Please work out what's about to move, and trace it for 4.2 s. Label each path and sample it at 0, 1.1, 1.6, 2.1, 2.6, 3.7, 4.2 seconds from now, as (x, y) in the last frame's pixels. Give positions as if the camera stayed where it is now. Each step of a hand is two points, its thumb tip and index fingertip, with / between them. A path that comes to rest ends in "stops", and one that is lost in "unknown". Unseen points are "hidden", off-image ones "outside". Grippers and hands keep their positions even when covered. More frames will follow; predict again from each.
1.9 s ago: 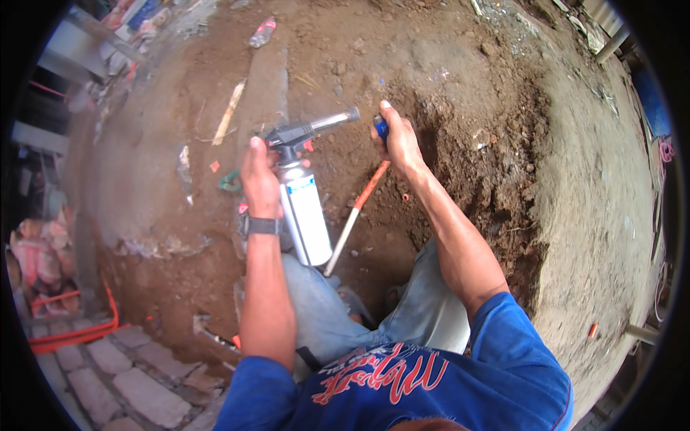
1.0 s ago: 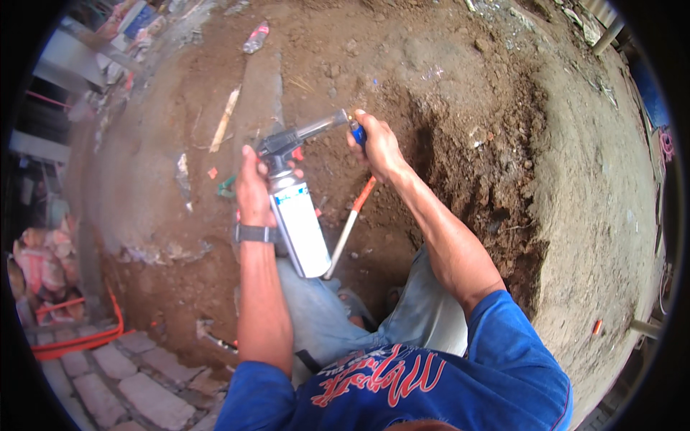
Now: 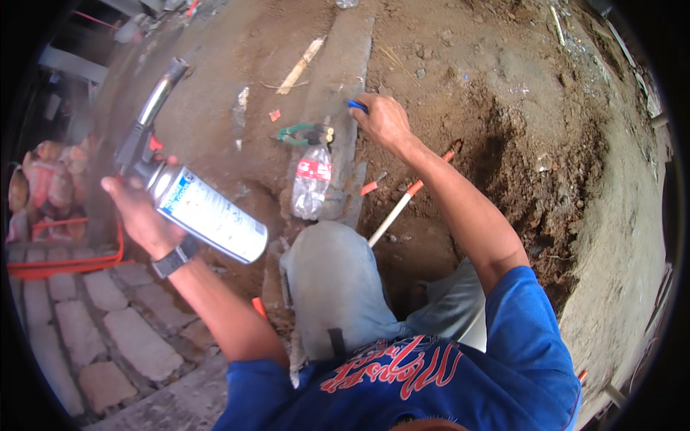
butane canister blowtorch: (194, 205) (477, 137) (470, 221) (443, 260) (435, 254) (427, 249) (428, 248)
blue lighter: (358, 107) (329, 100) stops
left hand: (108, 183)/(144, 153) (456, 60)/(475, 85) (392, 218)/(383, 204) (388, 218)/(387, 205) (386, 219)/(385, 210) stops
right hand: (356, 111)/(360, 105) (476, 129)/(487, 97) (480, 205)/(483, 197) (450, 237)/(448, 239) (442, 224)/(439, 227) (436, 221)/(431, 226) (434, 219)/(429, 223)

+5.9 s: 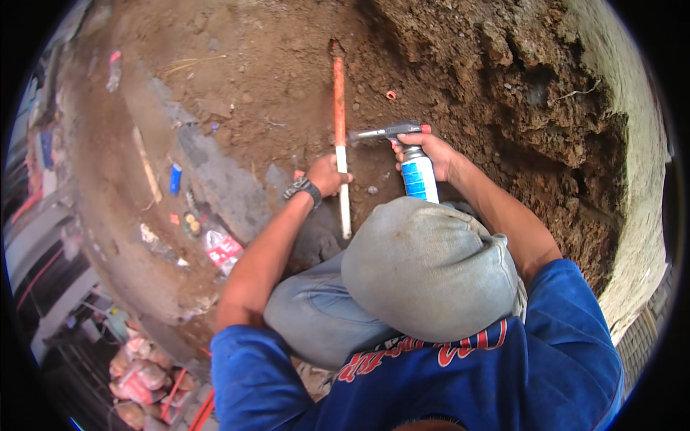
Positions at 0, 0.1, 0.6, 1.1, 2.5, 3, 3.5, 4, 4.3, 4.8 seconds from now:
butane canister blowtorch: (417, 171) (418, 171) (414, 176) (419, 177) (417, 172) (389, 88) (354, 80) (354, 71) (371, 70) (420, 96)
white plastic pipe: (344, 192) (344, 192) (344, 191) (345, 191) (351, 189) (359, 187) (359, 187) (356, 189) stops
right hand: (399, 136)/(397, 143) (399, 137)/(398, 143) (400, 144)/(397, 151) (403, 145)/(402, 154) (404, 138)/(401, 145) (330, 113)/(335, 100) (324, 122)/(322, 109) (329, 122)/(328, 104) (335, 119)/(333, 98) (355, 101)/(361, 85)

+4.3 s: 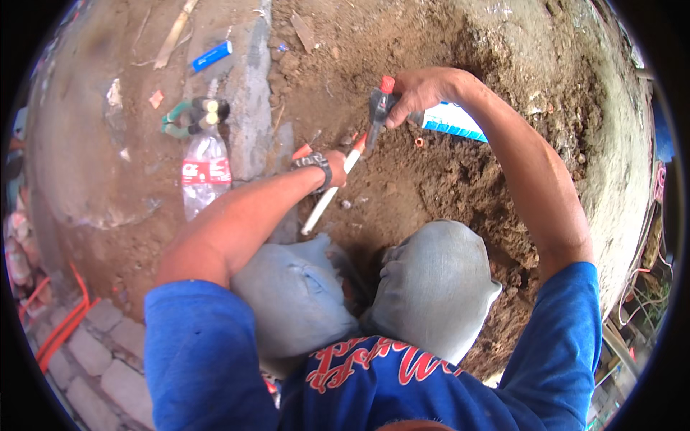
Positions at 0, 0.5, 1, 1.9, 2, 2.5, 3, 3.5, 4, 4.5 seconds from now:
butane canister blowtorch: (442, 119) (452, 160) (402, 213) (444, 111) (431, 91) (407, 96) (410, 96) (418, 99) (421, 213) (415, 206)
right hand: (390, 129)/(389, 111) (408, 128)/(415, 119) (413, 179)/(406, 184) (393, 112)/(390, 100) (387, 109)/(386, 100) (370, 119)/(366, 109) (372, 121)/(367, 110) (382, 114)/(380, 103) (415, 173)/(415, 171) (406, 169)/(406, 166)

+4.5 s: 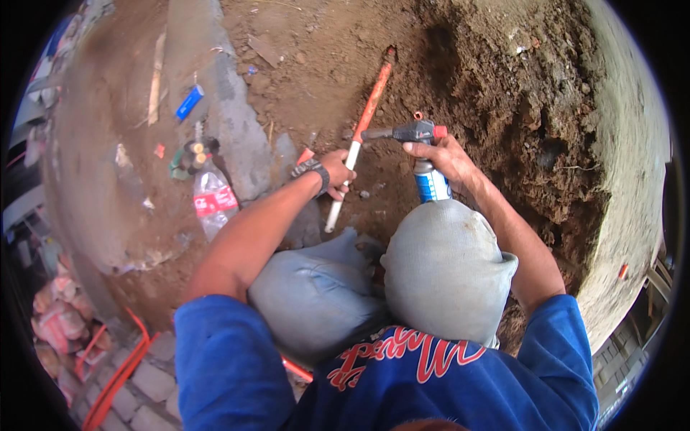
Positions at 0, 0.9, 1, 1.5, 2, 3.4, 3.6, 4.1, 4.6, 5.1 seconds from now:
butane canister blowtorch: (430, 181) (420, 86) (418, 89) (450, 51) (177, 127) (207, 265) stops
white plastic pipe: (342, 186) (344, 186) (342, 187) (346, 187) (345, 185) (345, 185) (345, 185) (357, 182) stops
left hand: (355, 175)/(352, 160) (356, 173)/(350, 175) (355, 173)/(350, 175) (357, 159)/(349, 166) (254, 222)/(134, 161) (139, 308)/(128, 289) (171, 241)/(195, 188) (364, 179)/(349, 167) (361, 172)/(360, 172) (364, 172)/(356, 170)
right hand: (406, 147)/(407, 144) (372, 105)/(367, 91) (370, 109)/(368, 95) outside unknown

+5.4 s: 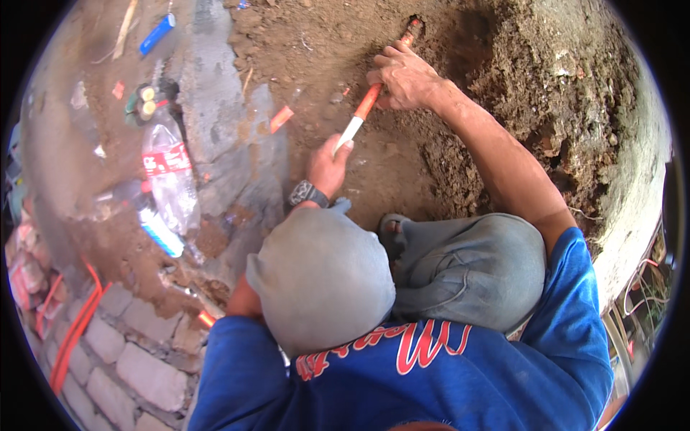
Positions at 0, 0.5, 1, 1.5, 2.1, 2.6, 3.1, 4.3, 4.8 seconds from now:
white plastic pipe: (337, 150) (338, 146) (336, 146) (336, 148) (336, 146) (338, 148) (349, 131) (333, 160) (337, 161)
left hand: (350, 143)/(341, 137) (351, 138)/(351, 149) (351, 137)/(344, 140) (352, 137)/(346, 146) (351, 134)/(352, 141) (348, 132)/(350, 131) (371, 116)/(361, 105) (351, 125)/(357, 128) (352, 126)/(357, 134)
right hand: (385, 101)/(383, 84) (378, 106)/(383, 88) (378, 105)/(382, 88) (379, 105)/(382, 89) (380, 106)/(379, 88) (366, 99)/(370, 94) (362, 91)/(372, 88) (366, 95)/(369, 93) (358, 109)/(366, 103)

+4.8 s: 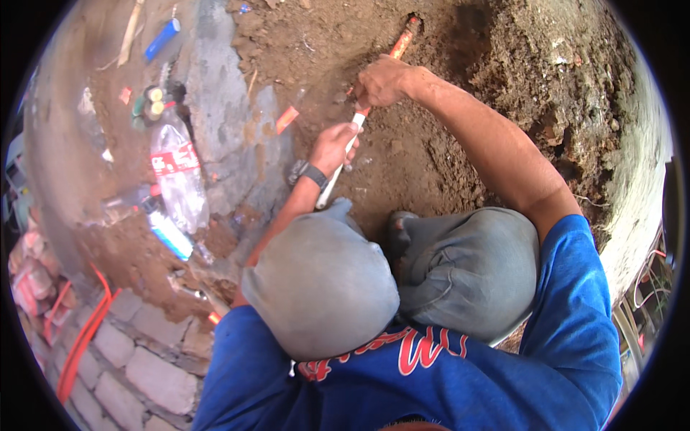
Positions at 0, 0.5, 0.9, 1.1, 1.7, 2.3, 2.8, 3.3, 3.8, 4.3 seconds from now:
left hand: (354, 125)/(360, 133) (354, 125)/(354, 132) (351, 120)/(357, 128) (351, 119)/(359, 131) (350, 136)/(346, 143) (349, 129)/(358, 151) (351, 140)/(343, 140) (350, 137)/(352, 144) (353, 134)/(359, 147) (347, 139)/(342, 150)
right hand: (359, 108)/(367, 102) (362, 109)/(366, 106) (375, 115)/(368, 109) (374, 113)/(370, 110) (375, 113)/(370, 111) (377, 115)/(373, 115) (378, 113)/(373, 112) (379, 116)/(371, 114) (380, 114)/(375, 112) (380, 99)/(372, 97)

